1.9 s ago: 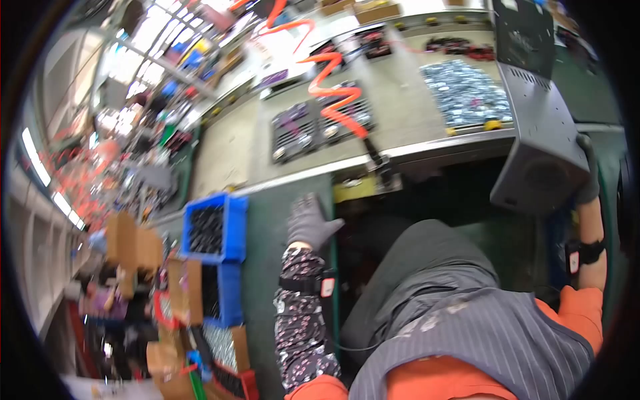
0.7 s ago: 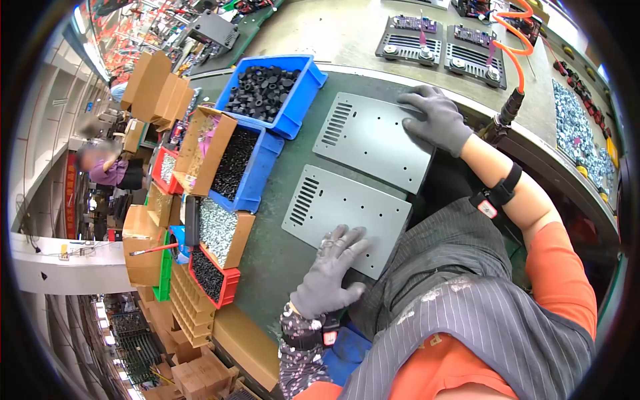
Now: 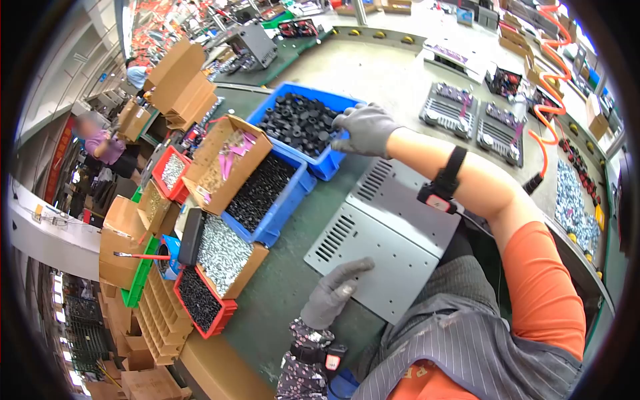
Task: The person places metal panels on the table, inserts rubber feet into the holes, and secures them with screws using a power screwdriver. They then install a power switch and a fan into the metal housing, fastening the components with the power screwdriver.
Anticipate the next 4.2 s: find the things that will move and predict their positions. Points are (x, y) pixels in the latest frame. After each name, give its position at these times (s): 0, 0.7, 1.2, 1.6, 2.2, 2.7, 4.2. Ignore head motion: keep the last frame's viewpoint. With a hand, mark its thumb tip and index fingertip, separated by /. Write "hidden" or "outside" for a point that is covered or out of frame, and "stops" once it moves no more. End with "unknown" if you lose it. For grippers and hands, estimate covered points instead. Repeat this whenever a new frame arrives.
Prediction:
left hand: (354, 287)/(366, 263) (342, 276)/(360, 261) (339, 274)/(359, 259) (337, 272)/(359, 258) (336, 271)/(356, 255) (334, 268)/(354, 254) (365, 248)/(360, 235)
right hand: (339, 150)/(340, 127) (325, 149)/(296, 137) (280, 125)/(258, 126) (320, 145)/(304, 130) (316, 148)/(300, 133) (312, 129)/(305, 122) (419, 237)/(414, 201)

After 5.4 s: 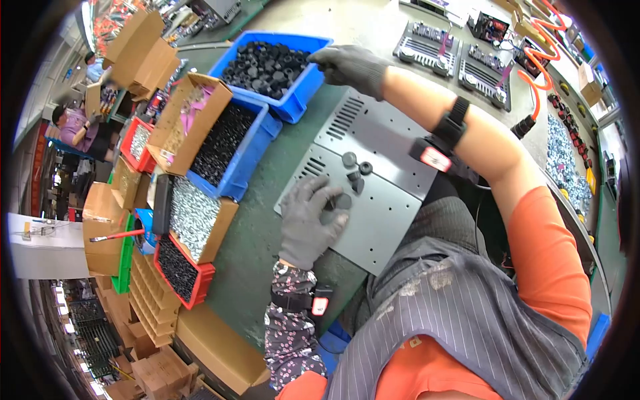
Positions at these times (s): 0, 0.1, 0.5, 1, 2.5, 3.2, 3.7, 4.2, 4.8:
pneumatic power screwdriver: (522, 127) (522, 127) (522, 127) (522, 127) (501, 141) (428, 202) (390, 223) (405, 214) (374, 157)
handful of silver screws: hidden hidden hidden hidden (176, 250) (298, 272) (330, 266) (342, 266) (360, 253)
left hand: (344, 214)/(336, 190) (348, 213)/(328, 181) (331, 208)/(315, 180) (204, 226)/(188, 210) (167, 238)/(171, 223) (286, 257)/(298, 238) (316, 251)/(331, 233) (329, 246)/(346, 234) (342, 225)/(370, 227)
right hand: (326, 69)/(311, 64) (296, 44)/(283, 32) (375, 87)/(347, 93) (500, 170)/(497, 163) (496, 154)/(496, 138) (435, 223)/(411, 154) (386, 243)/(367, 163) (424, 234)/(411, 161) (398, 165)/(336, 140)

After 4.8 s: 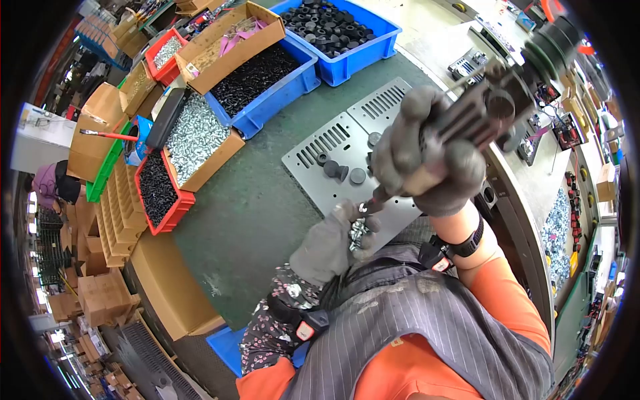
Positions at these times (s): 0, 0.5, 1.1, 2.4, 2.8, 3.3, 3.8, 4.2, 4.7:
pneumatic power screwdriver: (465, 122) (384, 80) (262, 78) (467, 127) (503, 139) (528, 138) (509, 111) (468, 75) (381, 36)
handful of silver screws: (357, 232) hidden hidden (310, 214) (342, 217) (364, 207) hidden hidden hidden
black rubber foot: (322, 159) (315, 156) (295, 164) stops
black rubber foot: (342, 173) (342, 173) (342, 173) (342, 173) (342, 173) (342, 173) (334, 151) (324, 134) (342, 131)
left hand: (350, 197)/(376, 210) (320, 168)/(318, 148) (300, 170)/(293, 155) (312, 185)/(328, 178) (338, 190)/(361, 182) (359, 181)/(382, 176) (353, 151)/(348, 147) (326, 125)/(316, 121) (348, 134)/(343, 121)
right hand: (462, 147)/(406, 102) (381, 88)/(347, 70) (247, 107)/(250, 90) (422, 152)/(398, 91) (470, 172)/(436, 103) (510, 163)/(486, 102) (502, 122)/(470, 86) (450, 87)/(424, 65) (354, 51)/(352, 37)

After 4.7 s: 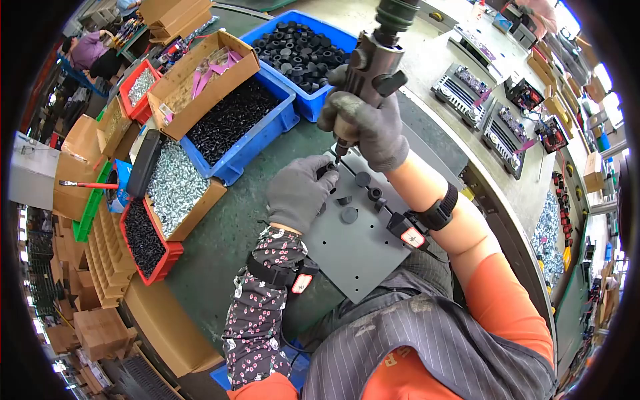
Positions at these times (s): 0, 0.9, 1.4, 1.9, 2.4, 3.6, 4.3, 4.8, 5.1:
pneumatic power screwdriver: (368, 80) (380, 84) (496, 183) (510, 238) (519, 160) (383, 65) (358, 65) (517, 175) (531, 209)
handful of silver screws: hidden (280, 177) (308, 259) (347, 281) hidden hidden (303, 211) (350, 247) (366, 251)
black rubber foot: (344, 201) (344, 201) (344, 201) (344, 201) (356, 192) (347, 153) stops
left hand: (333, 175)/(326, 161) (287, 156)/(289, 149) (307, 233)/(319, 217) (340, 247)/(369, 244) (365, 197)/(353, 186) (349, 156)/(340, 146) (302, 183)/(314, 171) (346, 217)/(365, 219) (359, 220)/(380, 227)
right hand: (337, 98)/(333, 76) (340, 120)/(330, 82) (460, 215)/(431, 148) (479, 278)/(451, 195) (513, 168)/(486, 130) (354, 85)/(352, 65) (330, 88)/(329, 72) (495, 206)/(457, 136) (509, 250)/(481, 175)

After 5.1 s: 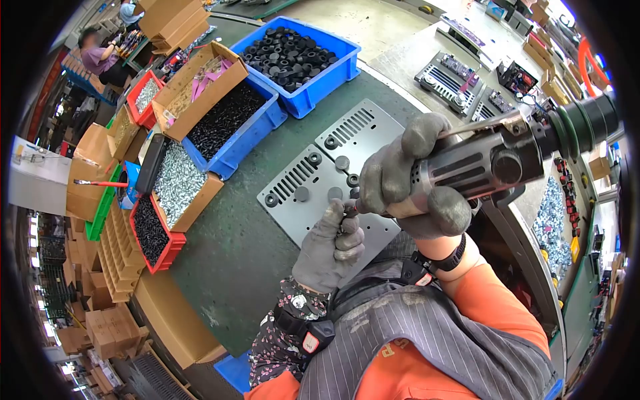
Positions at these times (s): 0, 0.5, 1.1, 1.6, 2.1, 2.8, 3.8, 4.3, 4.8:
pneumatic power screwdriver: (475, 165) (498, 116) (449, 59) (388, 37) (378, 37) (371, 36) (489, 245) (521, 191) (532, 183)
handful of silver screws: (339, 232) hidden hidden hidden hidden (283, 186) (358, 266) hidden hidden
black rubber foot: (342, 163) (342, 166) (352, 123) (367, 107) (368, 109) stops
black rubber foot: (355, 193) (355, 193) (355, 193) (355, 193) (355, 193) (355, 193) (355, 193) (355, 193) (378, 198)
left hand: (331, 202)/(353, 208) (344, 175)/(342, 163) (353, 129)/(350, 118) (371, 113)/(364, 108) (369, 113)/(367, 109) (289, 155)/(306, 150) (353, 229)/(371, 265) (360, 209)/(361, 185) (382, 209)/(376, 192)
right hand: (450, 210)/(415, 137) (484, 129)/(458, 90) (433, 59)/(420, 46) (364, 50)/(366, 42) (354, 57)/(354, 40) (352, 52)/(350, 42) (485, 278)/(458, 198) (528, 202)/(497, 153) (535, 187)/(510, 148)

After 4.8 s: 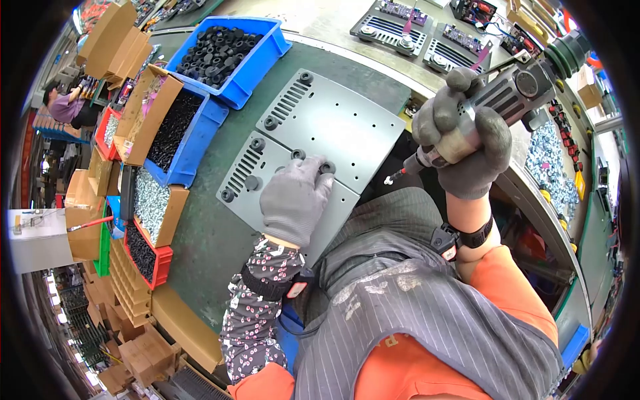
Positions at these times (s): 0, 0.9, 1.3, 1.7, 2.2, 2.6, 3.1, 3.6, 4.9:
pneumatic power screwdriver: (490, 108) (420, 48) (415, 45) (436, 85) (346, 151) (391, 134) (472, 98) (389, 96) (340, 171)
handful of silver screws: hidden hidden (297, 170) (278, 215) (293, 226) (306, 235) hidden hidden (292, 228)
black rubber foot: (298, 155) (298, 155) (298, 155) (298, 155) (298, 155) (298, 155) (320, 163) (360, 178) hidden
black rubber foot: (326, 168) (392, 119) (391, 124) (391, 124) (391, 124) (391, 124) (391, 124) hidden hidden
left hand: (331, 179)/(322, 162) (397, 124)/(387, 116) (300, 145)/(314, 134) (277, 184)/(283, 166) (281, 206)/(299, 196) (295, 206)/(321, 200) (323, 175)/(316, 164) (360, 185)/(349, 172) (276, 208)/(294, 246)
right hand: (493, 112)/(446, 71) (390, 73)/(384, 56) (392, 70)/(378, 49) (415, 117)/(361, 58) (319, 194)/(275, 109) (394, 174)/(324, 97) (456, 117)/(418, 80) (342, 143)/(336, 108) (312, 210)/(263, 121)

